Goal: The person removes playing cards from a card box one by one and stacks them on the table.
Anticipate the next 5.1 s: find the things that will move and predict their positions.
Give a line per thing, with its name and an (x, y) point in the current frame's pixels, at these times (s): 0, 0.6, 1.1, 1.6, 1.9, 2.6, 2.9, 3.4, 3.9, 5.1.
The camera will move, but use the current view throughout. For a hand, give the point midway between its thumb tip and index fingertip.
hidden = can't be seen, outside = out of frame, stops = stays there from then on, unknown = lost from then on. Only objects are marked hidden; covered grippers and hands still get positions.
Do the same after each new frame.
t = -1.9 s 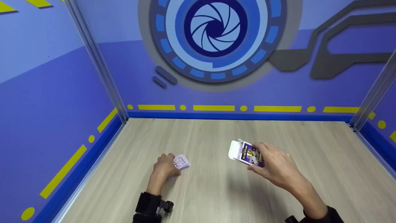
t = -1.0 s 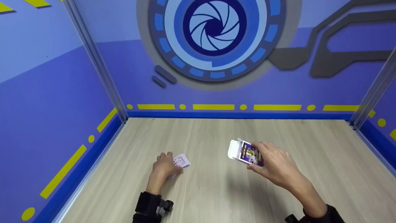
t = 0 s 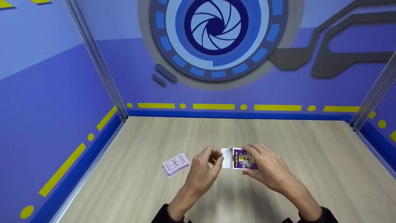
purple card box: (243, 159) (238, 165) (235, 167) (238, 164) (243, 160) (242, 162) (249, 155) (257, 151) (258, 150) (255, 152)
playing card with patterned back: hidden hidden hidden (223, 164) (220, 160) (217, 161) (202, 152) (180, 148) (177, 153) (177, 161)
left hand: (224, 159) (225, 165) (225, 167) (224, 163) (220, 157) (222, 165) (206, 155) (185, 151) (182, 157) (181, 167)
right hand: (244, 163) (239, 167) (237, 169) (239, 167) (241, 164) (242, 164) (251, 159) (258, 155) stops

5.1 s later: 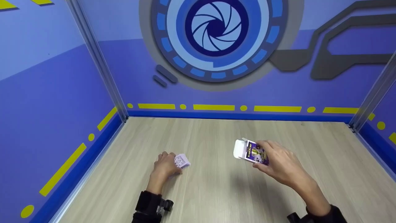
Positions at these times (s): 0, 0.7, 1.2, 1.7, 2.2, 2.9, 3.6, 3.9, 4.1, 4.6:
purple card box: (255, 153) (254, 153) (252, 155) (251, 154) (250, 156) (243, 162) (239, 166) (239, 166) (241, 164) (244, 161)
left hand: (181, 167) (180, 167) (181, 166) (180, 159) (213, 154) (228, 167) (228, 168) (227, 166) (226, 165) (222, 160)
right hand: (257, 157) (255, 158) (254, 159) (254, 159) (252, 159) (244, 165) (240, 169) (240, 168) (242, 167) (243, 165)

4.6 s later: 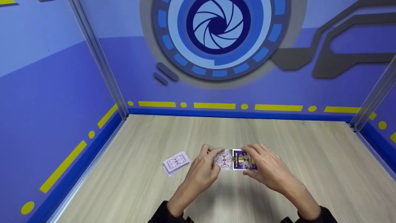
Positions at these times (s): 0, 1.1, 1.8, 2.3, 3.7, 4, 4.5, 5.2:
purple card box: (244, 160) (252, 152) (253, 150) (252, 151) (250, 153) (250, 152) (251, 153) (245, 160)
playing card with patterned back: (223, 159) (199, 142) (178, 145) (179, 155) (179, 159) stops
left hand: (223, 158) (201, 144) (180, 148) (181, 159) (181, 163) (180, 157) (201, 146) (229, 162)
right hand: (244, 163) (254, 156) (255, 155) (253, 156) (252, 157) (252, 157) (253, 158) (246, 163)

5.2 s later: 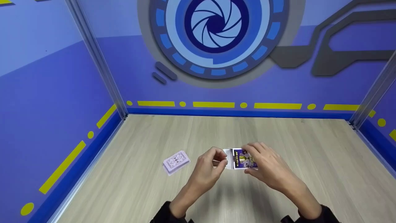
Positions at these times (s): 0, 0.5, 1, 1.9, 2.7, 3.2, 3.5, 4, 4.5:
purple card box: (244, 159) (240, 162) (238, 164) (243, 160) (245, 158) (250, 151) stops
playing card with patterned back: hidden hidden hidden (221, 160) (217, 156) (191, 141) (181, 142) (177, 149) (177, 155)
left hand: (228, 161) (227, 163) (227, 165) (220, 156) (218, 160) (191, 144) (181, 146) (178, 154) (179, 161)
right hand: (245, 162) (242, 165) (240, 166) (242, 164) (245, 162) (252, 155) stops

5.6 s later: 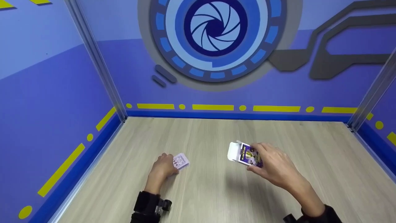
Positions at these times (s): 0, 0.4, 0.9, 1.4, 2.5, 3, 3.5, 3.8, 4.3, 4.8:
purple card box: (248, 155) (248, 155) (246, 157) (242, 162) (238, 168) (244, 160) (243, 161) (245, 158) (248, 153) (247, 154)
playing card with patterned back: hidden hidden hidden hidden (224, 168) (221, 160) (219, 161) (209, 154) (182, 141) (177, 148)
left hand: (177, 169) (178, 165) (199, 151) (225, 164) (225, 169) (219, 159) (223, 164) (212, 156) (185, 144) (179, 151)
right hand: (251, 159) (250, 159) (249, 161) (243, 164) (240, 171) (244, 164) (243, 165) (246, 161) (250, 158) (250, 159)

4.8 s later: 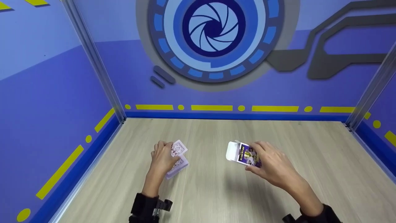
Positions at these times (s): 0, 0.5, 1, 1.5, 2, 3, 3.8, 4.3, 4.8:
purple card box: (246, 154) (246, 155) (246, 157) (245, 158) (245, 158) (240, 165) (236, 169) (237, 168) (240, 164)
playing card with patterned back: (176, 149) (177, 156) (177, 160) (177, 162) stops
left hand: (179, 152) (180, 159) (179, 164) (179, 166) (180, 160) (224, 165) (225, 171) (222, 170) (222, 163)
right hand: (249, 159) (248, 160) (248, 162) (248, 162) (247, 163) (241, 168) (236, 172) (237, 171) (240, 168)

